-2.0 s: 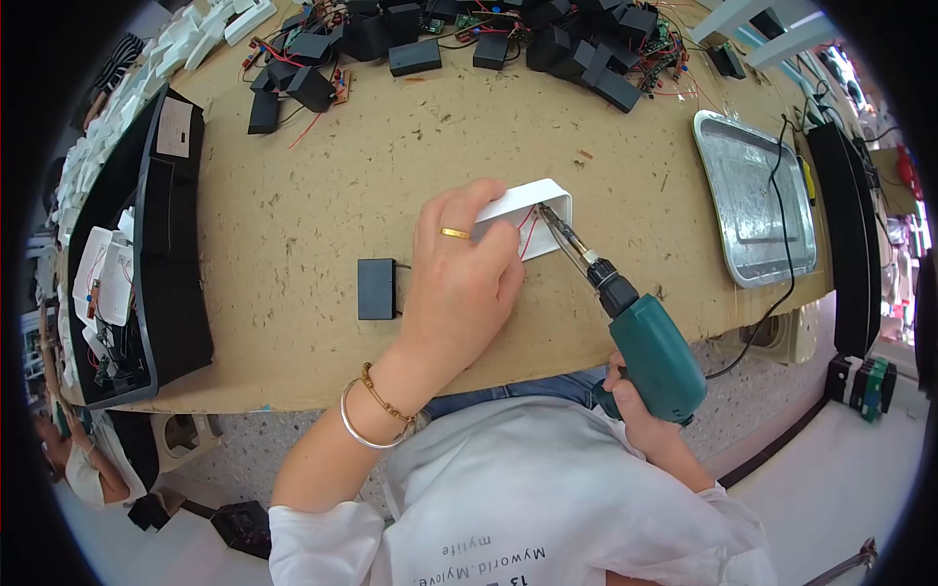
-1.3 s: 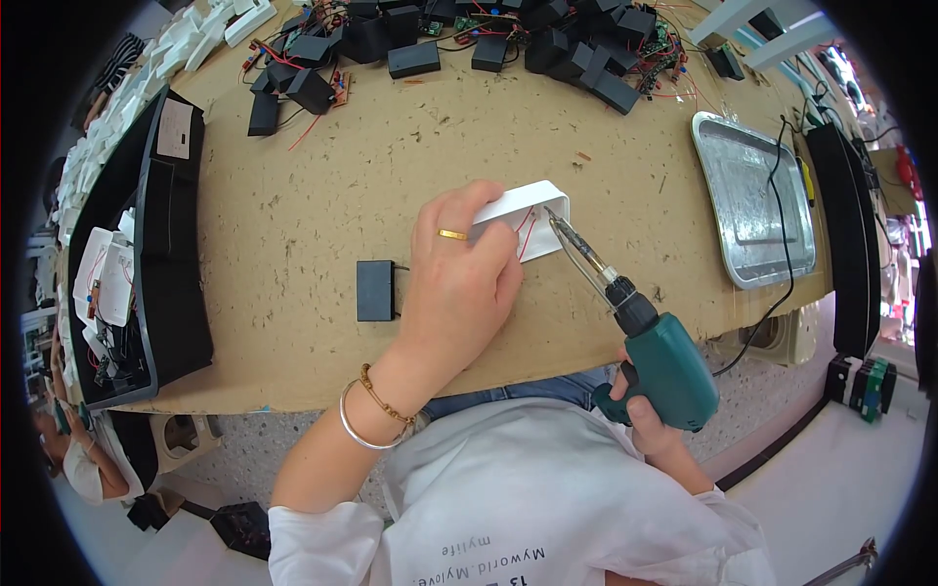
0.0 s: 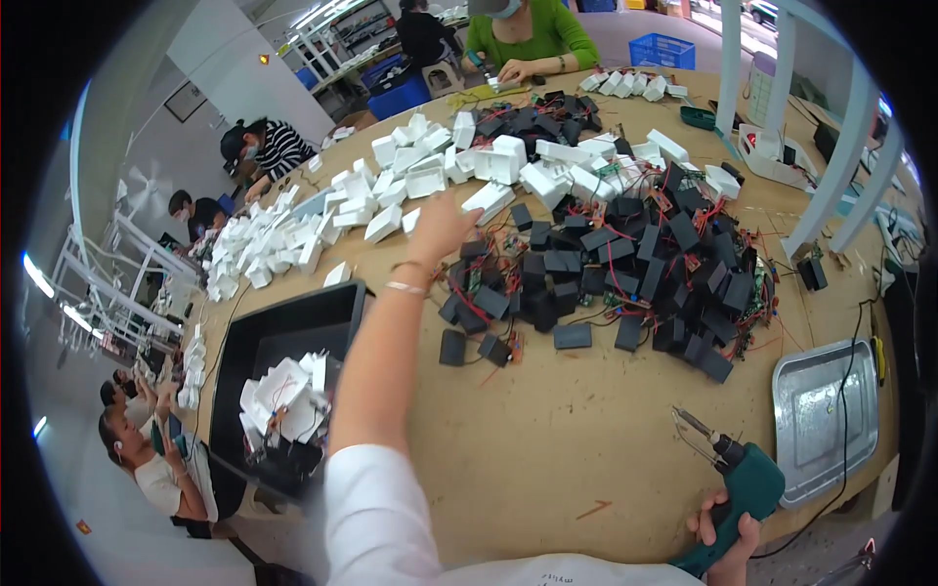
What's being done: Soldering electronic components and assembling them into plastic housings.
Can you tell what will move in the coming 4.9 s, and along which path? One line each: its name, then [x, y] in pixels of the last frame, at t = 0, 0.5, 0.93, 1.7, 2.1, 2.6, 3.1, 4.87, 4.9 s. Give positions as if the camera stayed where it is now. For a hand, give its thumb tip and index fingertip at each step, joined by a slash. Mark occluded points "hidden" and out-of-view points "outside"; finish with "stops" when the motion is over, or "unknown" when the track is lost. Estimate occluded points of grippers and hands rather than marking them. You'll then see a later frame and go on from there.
green soldering gun: [752, 483] [753, 487] [760, 483] [760, 479] [763, 477] [761, 479] [762, 479] [717, 544] [717, 544]
white plastic housing: [488, 202] [501, 225] [621, 464] [611, 433] [611, 433] [611, 433] [611, 433] [644, 455] [645, 455]
black module with wired circuit board: hidden hidden hidden [475, 435] [466, 440] [468, 437] [441, 363] [621, 512] [621, 512]
black module with green circuit board: hidden hidden hidden [447, 456] [452, 479] stops
black module with brown circuit board: hidden hidden hidden [436, 490] [443, 512] stops
left hand: [479, 211]/[453, 197] [492, 206]/[480, 210] [600, 463]/[588, 439] [437, 489]/[424, 461] [443, 436]/[418, 430] [473, 401]/[475, 388] [395, 358]/[411, 342] [623, 478]/[621, 471] [623, 478]/[621, 471]
right hand: [749, 518]/[719, 497] [743, 520]/[715, 498] [748, 516]/[724, 488] [748, 510]/[727, 484] [751, 505]/[730, 480] [751, 508]/[730, 482] [752, 509]/[730, 483] [682, 574]/[697, 535] [682, 574]/[697, 535]

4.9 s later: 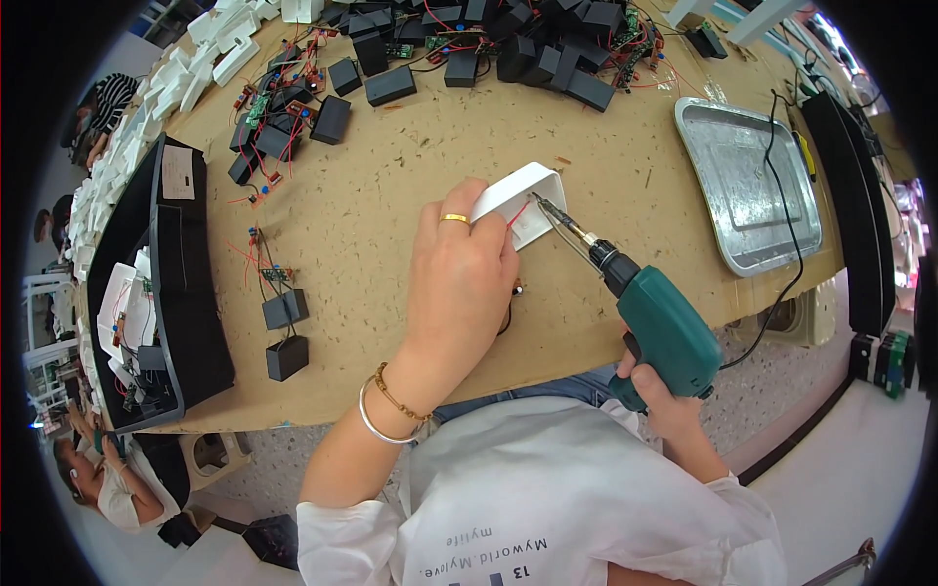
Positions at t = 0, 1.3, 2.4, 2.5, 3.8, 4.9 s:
green soldering gun: [665, 325] [663, 315] [678, 318] [678, 318] [682, 326] [663, 306]
black module with wired circuit board: [514, 293] [519, 292] [519, 292] [519, 292] [422, 319] [422, 319]
left hand: [500, 242]/[493, 233] [501, 242]/[493, 229] [502, 239]/[494, 225] [502, 239]/[494, 224] [514, 211]/[504, 206] [507, 213]/[507, 204]
right hand: [632, 372]/[632, 319] [630, 359]/[635, 349] [642, 365]/[636, 311] [645, 366]/[637, 311] [650, 372]/[638, 312] [628, 349]/[631, 333]

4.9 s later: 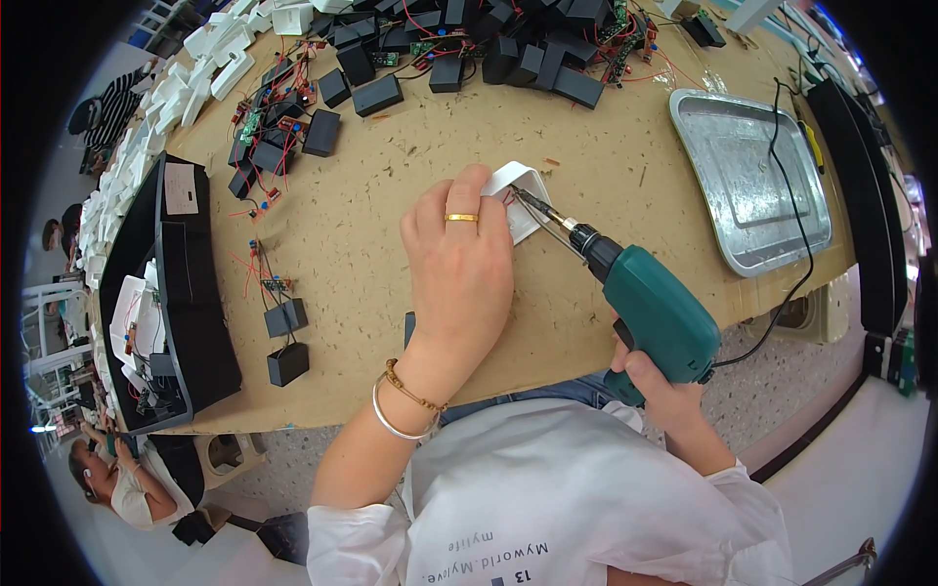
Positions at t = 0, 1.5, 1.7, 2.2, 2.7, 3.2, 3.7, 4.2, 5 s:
green soldering gun: [660, 309] [684, 324] [697, 323] [696, 318] [692, 310] [694, 325] [705, 308] [706, 307] [701, 298]
white plastic housing: [513, 201] [513, 203] [518, 196] [426, 204] [139, 309] hidden hidden hidden hidden
white plastic housing: hidden hidden hidden [288, 14] [288, 14] [316, 18] [363, 125] [439, 220] [439, 220]
black module with green circuit board: [284, 316] [284, 316] [284, 316] [284, 316] [284, 316] hidden hidden hidden [259, 319]
left hand: [496, 218]/[494, 210] [495, 227]/[493, 207] [501, 223]/[497, 199] [407, 256]/[358, 186] [112, 289]/[85, 320] [340, 11]/[316, 28] [381, 201]/[346, 152] [320, 270]/[281, 270] [225, 321]/[215, 301]
right hand: [622, 354]/[626, 338] [651, 373]/[635, 314] [663, 374]/[643, 311] [669, 359]/[647, 309] [671, 353]/[643, 310] [668, 351]/[646, 323] [687, 351]/[651, 304] [683, 348]/[656, 293] [679, 344]/[654, 286]

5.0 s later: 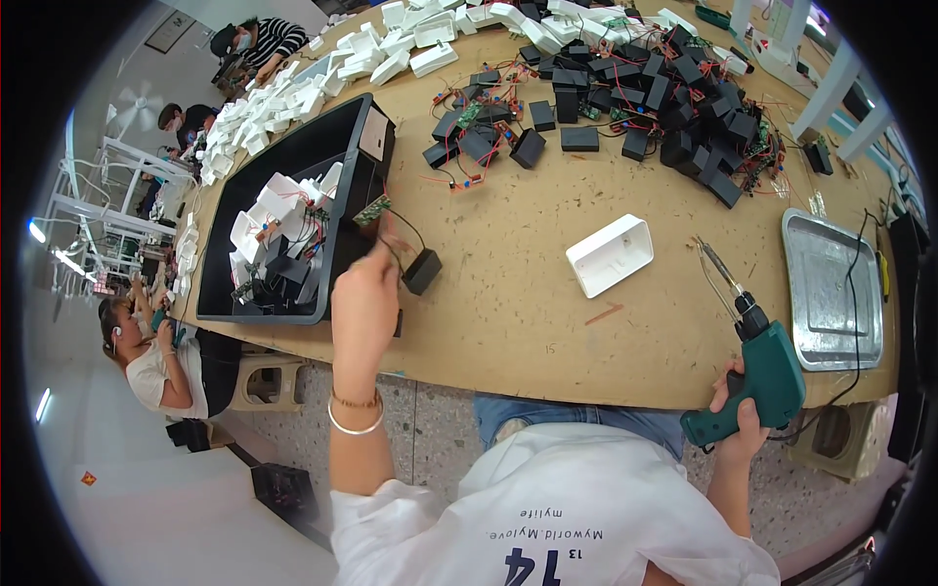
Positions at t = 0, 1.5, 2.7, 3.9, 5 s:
green soldering gun: [771, 374] [769, 375] [768, 382] [769, 400] [718, 418]
white plastic housing: [610, 255] [610, 255] [610, 255] [637, 284] [638, 283]
black module with green circuit board: [421, 271] [463, 314] [514, 338] stops
black module with brown circuit board: [397, 322] [437, 267] [467, 265] [458, 269] [458, 269]
left hand: [386, 259]/[382, 238] [308, 195]/[362, 195] [617, 306]/[607, 287] [625, 299]/[623, 289] [617, 290]/[616, 284]
right hand: [748, 403]/[739, 359] [744, 409]/[735, 363] [740, 415]/[734, 365] [744, 433]/[730, 388] [677, 442]/[695, 407]

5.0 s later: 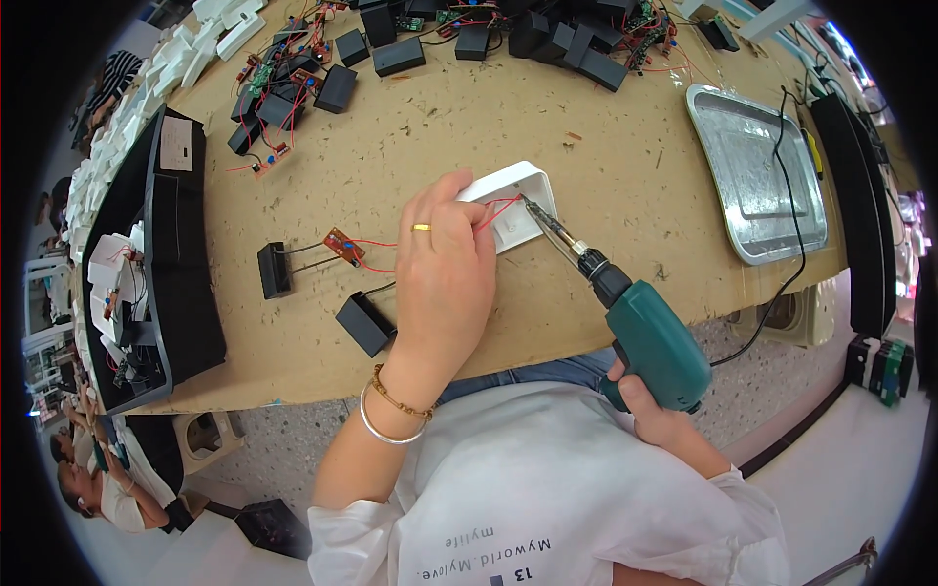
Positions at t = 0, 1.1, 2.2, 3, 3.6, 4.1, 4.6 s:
green soldering gun: [657, 341] [670, 327] [677, 338] [671, 337] [661, 327] stops
right hand: [612, 381]/[623, 334] [634, 375]/[632, 335] [642, 387]/[636, 323] [630, 393]/[622, 326] [624, 374]/[615, 318] [618, 371]/[617, 322] [609, 372]/[626, 317]

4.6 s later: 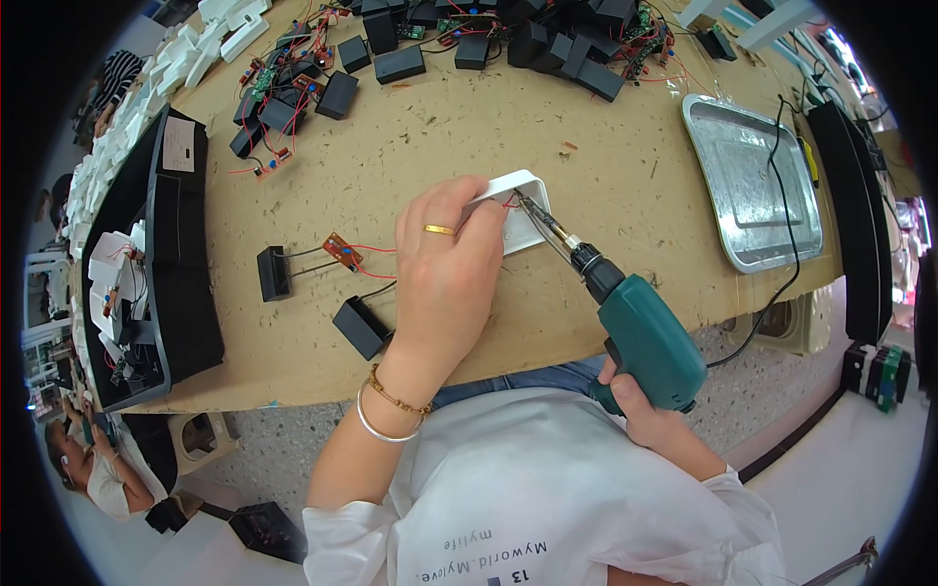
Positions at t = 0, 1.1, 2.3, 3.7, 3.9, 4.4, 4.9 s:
green soldering gun: [649, 338] [653, 336] [658, 352] [661, 356] [660, 356] [651, 352] [650, 352]
right hand: [602, 379]/[619, 325] [614, 377]/[612, 339] [610, 388]/[615, 347] [609, 390]/[622, 338] [610, 389]/[617, 346] [603, 386]/[608, 354] [604, 387]/[606, 357]

